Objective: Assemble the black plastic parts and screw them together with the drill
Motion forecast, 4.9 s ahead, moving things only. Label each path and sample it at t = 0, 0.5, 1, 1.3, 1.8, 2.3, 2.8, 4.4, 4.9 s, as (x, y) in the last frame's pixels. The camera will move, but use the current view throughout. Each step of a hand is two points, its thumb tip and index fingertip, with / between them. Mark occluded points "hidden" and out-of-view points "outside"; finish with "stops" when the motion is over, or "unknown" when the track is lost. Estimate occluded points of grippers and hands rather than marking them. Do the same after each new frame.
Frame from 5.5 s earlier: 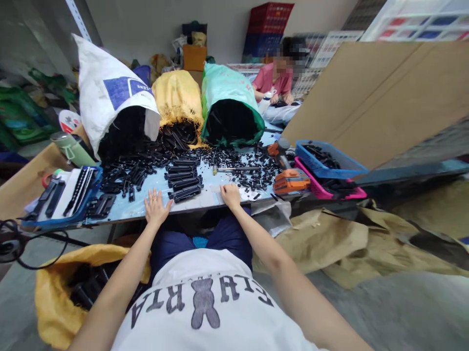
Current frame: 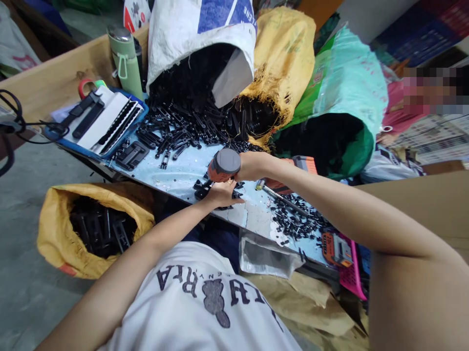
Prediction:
orange cordless drill: hidden (247, 177) (278, 169) (294, 165) (288, 171) (286, 183) (288, 198) (340, 232) (338, 236)
left hand: (245, 201)/(238, 180) (244, 201)/(238, 182) (241, 174)/(241, 162) (239, 173)/(240, 162) (238, 172)/(239, 162) (240, 198)/(236, 180) unknown

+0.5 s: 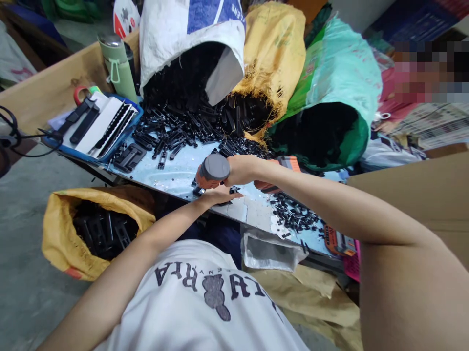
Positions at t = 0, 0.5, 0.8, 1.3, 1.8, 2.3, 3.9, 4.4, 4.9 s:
orange cordless drill: (243, 173) (274, 163) (290, 158) (284, 164) (283, 176) (285, 191) (341, 222) (340, 226) (340, 226)
left hand: (242, 196)/(236, 178) (238, 170)/(238, 158) (236, 169)/(237, 159) (235, 168)/(236, 158) (238, 194)/(234, 176) unknown

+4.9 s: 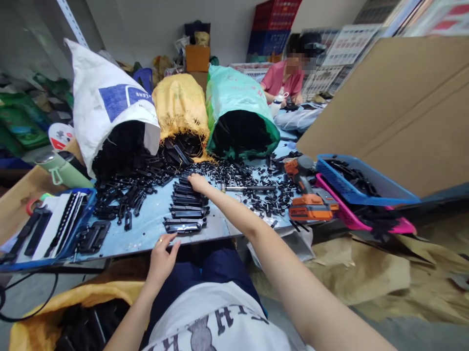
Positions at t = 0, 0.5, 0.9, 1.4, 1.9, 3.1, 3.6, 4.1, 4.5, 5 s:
batch of black plastic assemblies: (188, 207) (186, 207) (186, 217) (170, 254) (78, 338) hidden hidden hidden hidden hidden
yellow woven sack: (77, 320) (77, 320) (77, 320) (77, 320) (77, 320) outside outside (91, 247) stops
left hand: (177, 242)/(177, 235) (189, 245)/(189, 244) (175, 248)/(174, 251) unknown
right hand: (185, 187)/(185, 182) (191, 191)/(186, 184) (176, 205)/(182, 194) (159, 260)/(160, 236) outside/(83, 320) (95, 278)/(98, 285) (80, 279)/(95, 281) (138, 274)/(151, 273) (200, 247)/(207, 252) (201, 233)/(205, 240)

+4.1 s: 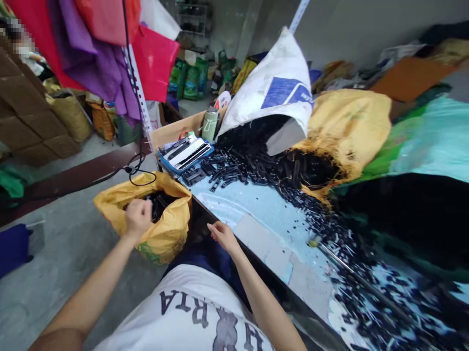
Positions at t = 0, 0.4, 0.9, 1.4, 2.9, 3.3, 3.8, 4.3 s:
right hand: (208, 225)/(212, 233) (264, 262)/(263, 272) (272, 253)/(269, 262) (265, 240)/(264, 244) (417, 261)/(427, 266) (369, 252)/(371, 240) (305, 177)/(307, 170) (293, 269)/(290, 254)

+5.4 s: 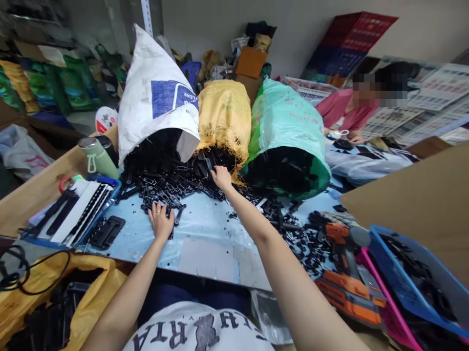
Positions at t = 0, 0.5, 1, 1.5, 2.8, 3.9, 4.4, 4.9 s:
long black plastic housing: (210, 166) (210, 168) (225, 238) (214, 246) (214, 250) (219, 256) (226, 250) (226, 250)
short black plastic lever: hidden hidden (191, 238) (196, 244) (232, 274) stops
thin black plastic strip: hidden hidden hidden hidden hidden hidden (252, 270) (261, 276)
left hand: (172, 211)/(168, 204) (170, 210)/(166, 204) (192, 235)/(193, 231) (201, 237)/(205, 226) (204, 247)/(210, 243) (217, 262)/(216, 246) (233, 226)/(236, 221) (206, 232)/(208, 229)
right hand: (212, 173)/(215, 170) (208, 176)/(213, 170) (222, 249)/(221, 232) (210, 237)/(206, 221) (267, 203)/(264, 204) (224, 261)/(227, 255) (241, 259)/(242, 253) (247, 229)/(245, 228)

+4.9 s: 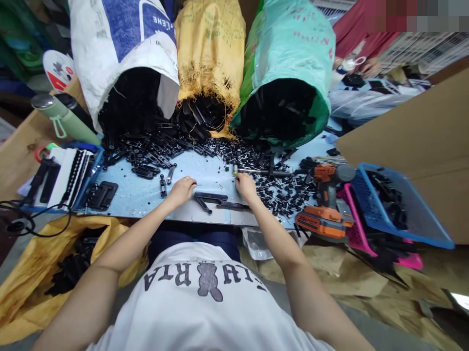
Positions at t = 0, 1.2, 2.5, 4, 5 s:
long black plastic housing: (211, 197) (213, 199) (202, 197) (216, 201) (206, 177)
left hand: (197, 185)/(198, 184) (196, 193)/(199, 196) (205, 206)/(200, 210) (213, 192)/(204, 197) (208, 181)/(206, 168)
right hand: (237, 180)/(235, 179) (228, 199)/(223, 197) (202, 201)/(197, 191) (214, 205)/(216, 197) (211, 139)/(213, 140)

